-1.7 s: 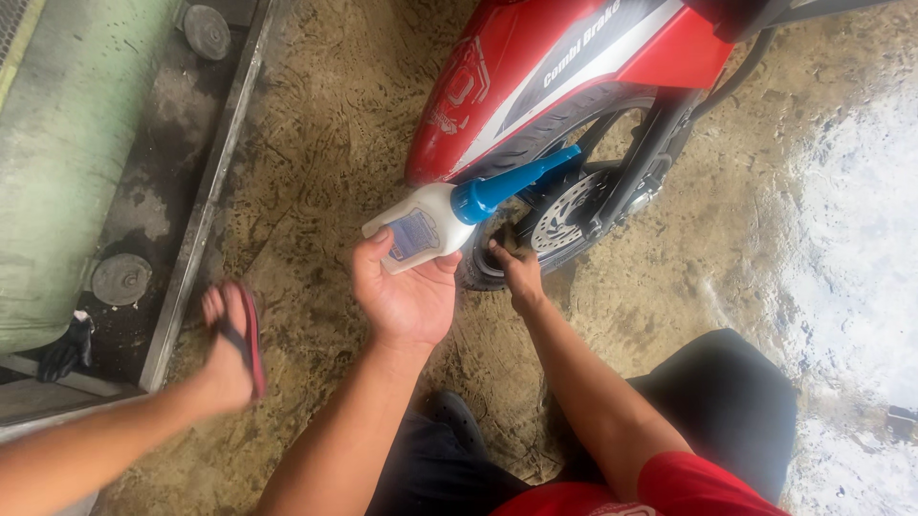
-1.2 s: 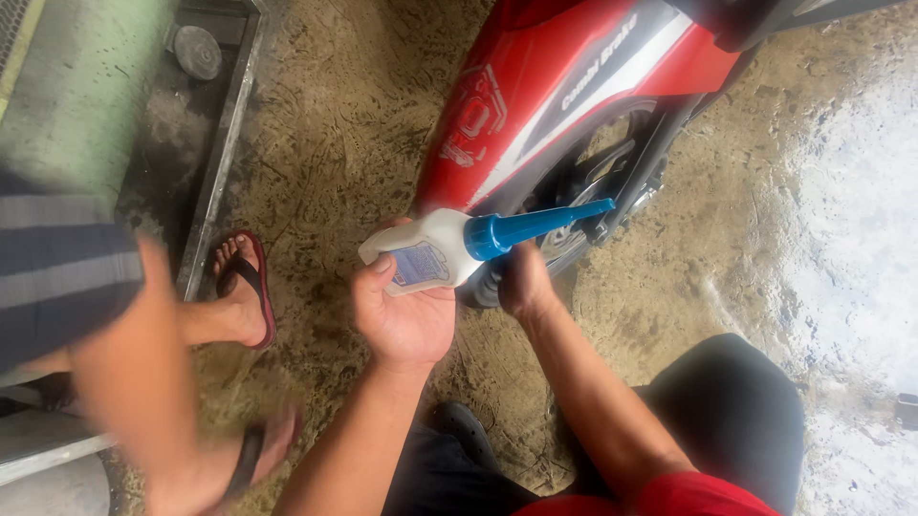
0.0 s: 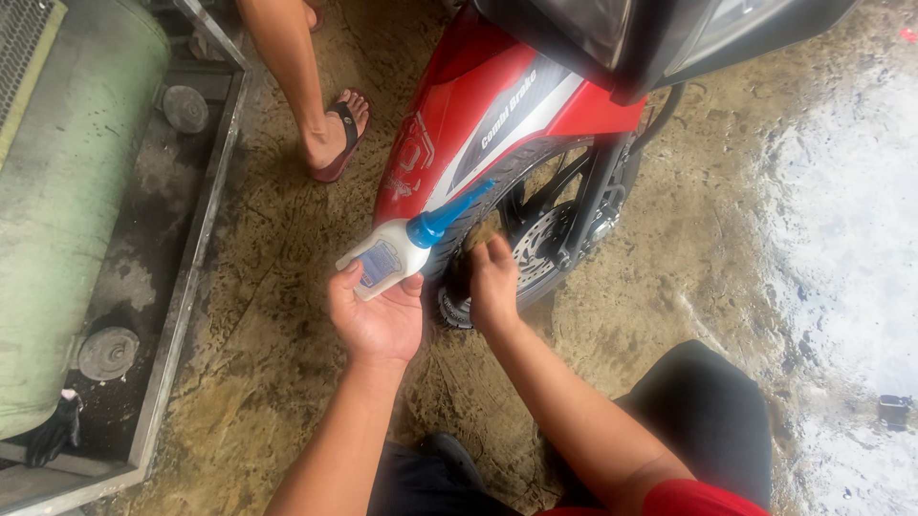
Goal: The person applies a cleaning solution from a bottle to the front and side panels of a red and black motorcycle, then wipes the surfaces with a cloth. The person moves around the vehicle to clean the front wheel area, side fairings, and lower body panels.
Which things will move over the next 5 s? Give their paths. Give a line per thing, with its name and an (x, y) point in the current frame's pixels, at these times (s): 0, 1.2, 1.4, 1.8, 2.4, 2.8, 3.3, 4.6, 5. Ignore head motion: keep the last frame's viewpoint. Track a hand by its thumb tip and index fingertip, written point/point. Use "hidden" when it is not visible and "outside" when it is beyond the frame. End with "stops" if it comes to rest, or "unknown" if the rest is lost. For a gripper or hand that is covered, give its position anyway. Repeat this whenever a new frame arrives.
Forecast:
white squeeze bottle with blue nozzle: (403, 245) (418, 247) (407, 249) (400, 250) (414, 251) (415, 252) (434, 242) (406, 256) (383, 270)
brown wiping cloth: (482, 238) (473, 262) (477, 272) (473, 288) (471, 280) (473, 282) (475, 287) (529, 291) (518, 291)
left hand: (348, 261)/(373, 234) (360, 264)/(388, 236) (355, 266)/(380, 237) (346, 268)/(371, 239) (356, 267)/(386, 234) (357, 266)/(388, 234) (376, 260)/(403, 230) (350, 273)/(377, 244) (319, 287)/(350, 250)
right hand: (477, 236)/(473, 221) (471, 291)/(470, 257) (477, 297)/(477, 282) (474, 312)/(474, 291) (469, 314)/(464, 289) (476, 304)/(477, 275) (468, 307)/(469, 279) (532, 288)/(535, 271) (504, 271)/(500, 274)

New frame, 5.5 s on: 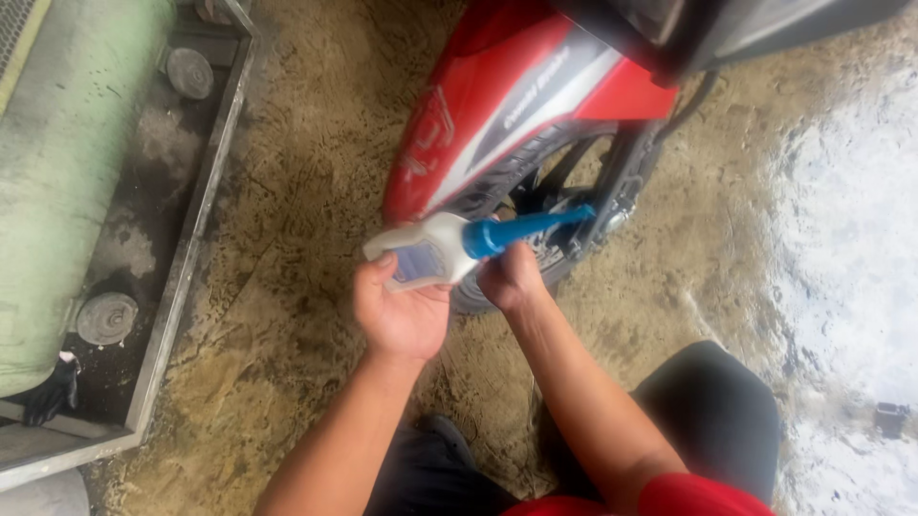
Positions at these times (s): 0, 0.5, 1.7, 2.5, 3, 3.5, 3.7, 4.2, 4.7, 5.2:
white squeeze bottle with blue nozzle: (448, 247) (448, 229) (427, 226) (447, 224) (443, 225) (455, 220) (422, 205) stops
brown wiping cloth: (511, 260) (496, 238) (487, 231) (474, 291) (496, 295) (491, 287) (470, 280) (464, 259) (464, 267) (464, 282)
left hand: (379, 253)/(407, 221) (386, 239)/(419, 205) (364, 239)/(400, 202) (381, 238)/(417, 204) (384, 235)/(417, 203) (394, 231)/(422, 198) (366, 224)/(397, 189) (365, 227)/(398, 194) (373, 223)/(404, 191) (370, 223)/(404, 185)
right hand: (494, 223)/(488, 223) (494, 233)/(501, 210) (481, 245)/(481, 230) (483, 295)/(482, 276) (501, 295)/(500, 277) (498, 290)/(507, 280) (467, 296)/(475, 284) (479, 252)/(480, 238) (459, 263)/(467, 256) (464, 291)/(469, 264)

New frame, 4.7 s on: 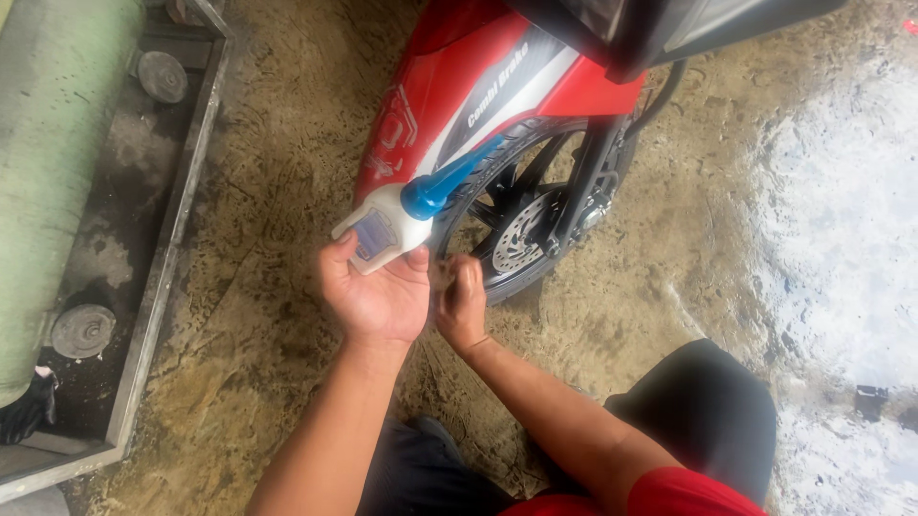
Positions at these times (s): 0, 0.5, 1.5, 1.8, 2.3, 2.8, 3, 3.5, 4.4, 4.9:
white squeeze bottle with blue nozzle: (400, 215) (395, 215) (503, 196) (541, 181) (621, 177) (659, 154) (649, 155) (642, 143) (721, 79) (721, 76)
brown wiping cloth: (445, 272) (445, 287) hidden hidden (704, 32) (624, 69) (723, 58) outside outside outside
left hand: (343, 232)/(374, 198) (340, 231)/(374, 193) (451, 196)/(478, 174) (483, 188)/(500, 164) (581, 194)/(583, 167) (633, 169)/(633, 146) (616, 171)/(609, 151) (613, 150)/(629, 115) (686, 58)/(705, 49) (687, 82)/(693, 53)
right hand: (439, 268)/(447, 261) (446, 296)/(449, 269) (665, 80)/(661, 73) (700, 53)/(690, 44) (703, 38)/(675, 40) (639, 63)/(624, 54) (711, 88)/(694, 68) outside outside outside

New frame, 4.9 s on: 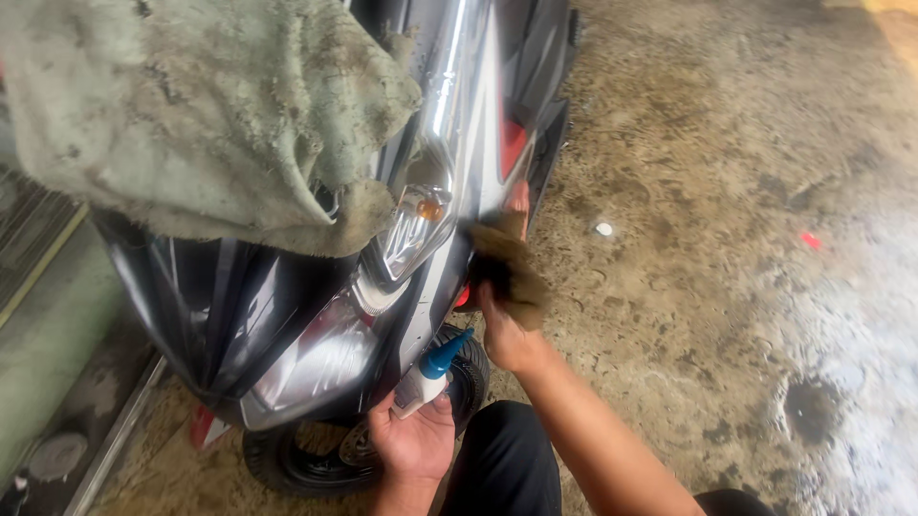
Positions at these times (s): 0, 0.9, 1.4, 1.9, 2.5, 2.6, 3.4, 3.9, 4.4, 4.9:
white squeeze bottle with blue nozzle: (426, 377) outside (452, 490) (483, 473) (468, 435) (446, 435) (384, 492) outside (407, 471) (391, 477)
brown wiping cloth: (505, 269) (441, 352) (543, 349) (550, 341) (534, 340) (532, 349) (476, 336) (458, 360) (516, 224) (498, 308)
left hand: (388, 386)/(410, 357) outside outside (478, 500)/(436, 489) (464, 456)/(426, 440) (438, 461)/(402, 447) outside/(363, 477) outside/(367, 482) (376, 493)/(387, 459) (359, 498)/(379, 453)
right hand: (488, 289)/(488, 237) (449, 355)/(425, 320) (591, 311)/(540, 310) (570, 320)/(532, 299) (554, 311)/(522, 307) (546, 309)/(502, 316) (441, 348)/(434, 326) (452, 357)/(463, 311) (486, 233)/(512, 190) (472, 305)/(494, 268)

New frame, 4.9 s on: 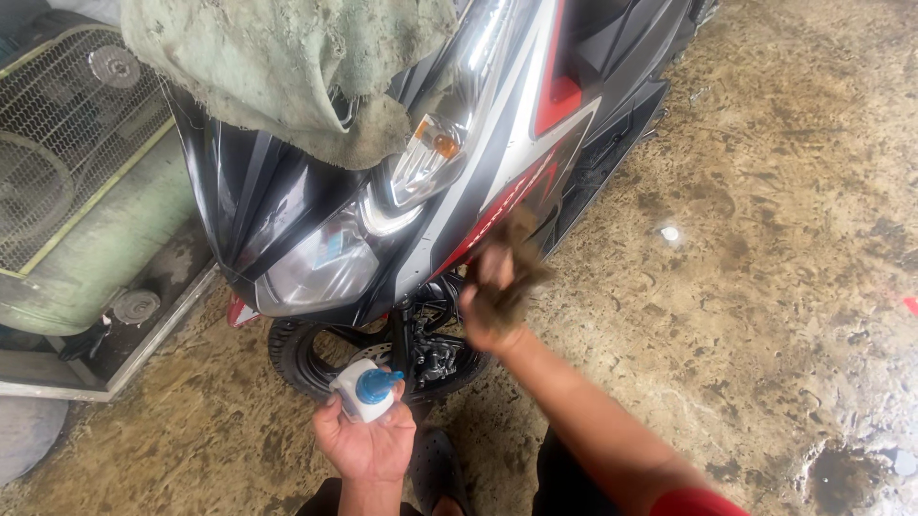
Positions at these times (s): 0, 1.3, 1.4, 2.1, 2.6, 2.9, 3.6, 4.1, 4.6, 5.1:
white squeeze bottle with blue nozzle: (366, 390) (365, 393) (358, 400) (360, 394) (390, 378) (383, 398) (407, 388) (453, 360) (469, 343) (503, 321)
brown wiping cloth: (509, 272) (425, 324) (433, 323) (525, 242) (549, 251) (599, 158) (565, 214) (515, 276) (567, 217) (584, 178)
left hand: (333, 397)/(361, 366) (335, 402)/(360, 367) (331, 407)/(362, 375) (328, 400)/(361, 363) (360, 387)/(384, 356) (351, 408)/(372, 377) (380, 404)/(397, 370) (422, 363)/(444, 341) (440, 338)/(468, 322) (480, 309)/(507, 304)
right hand: (486, 263)/(515, 232) (423, 347)/(417, 290) (410, 342)/(418, 289) (498, 233)/(481, 229) (567, 268)/(546, 219) (550, 195)/(591, 133) (533, 229)/(536, 208) (545, 256)/(523, 255) (579, 216)/(561, 191) (610, 117)/(576, 163)

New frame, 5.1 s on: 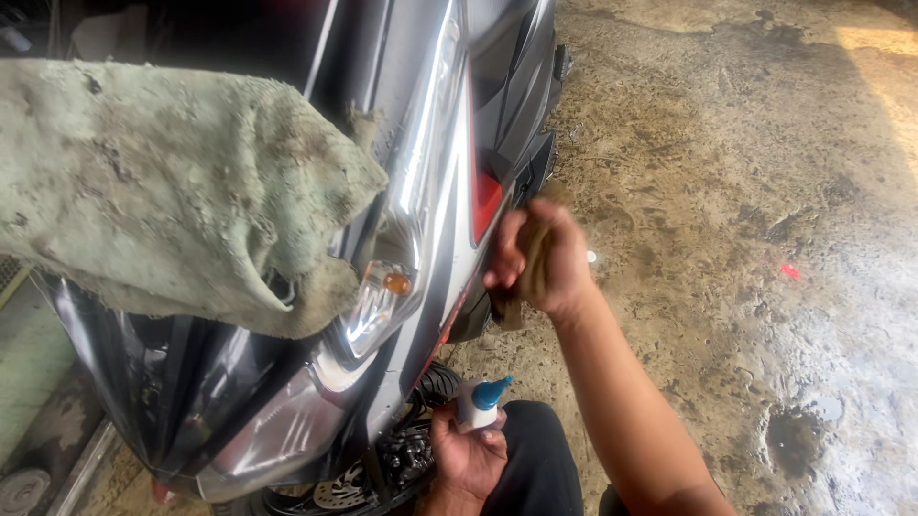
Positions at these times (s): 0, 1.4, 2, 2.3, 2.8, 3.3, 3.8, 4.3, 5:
white squeeze bottle with blue nozzle: (479, 404) (517, 353) (524, 393) (520, 416) (517, 371) (492, 350) (491, 342) (494, 356) (536, 297)
brown wiping cloth: (528, 258) (509, 136) (512, 126) (529, 148) (506, 258) (511, 269) (499, 286) (511, 254) (449, 279)
left hand: (452, 397)/(477, 385) (489, 356)/(513, 327) (513, 413)/(510, 368) (512, 442)/(500, 395) (504, 387)/(503, 353) (475, 361)/(484, 333) (472, 352)/(483, 329) (487, 369)/(477, 348) (542, 310)/(514, 302)
right hand: (536, 198)/(518, 246) (521, 193)/(519, 146) (534, 160)/(512, 136) (543, 183)/(525, 165) (517, 218)/(484, 235) (515, 251)/(495, 250) (493, 277)/(478, 280) (517, 271)/(514, 261) (465, 288)/(457, 290)

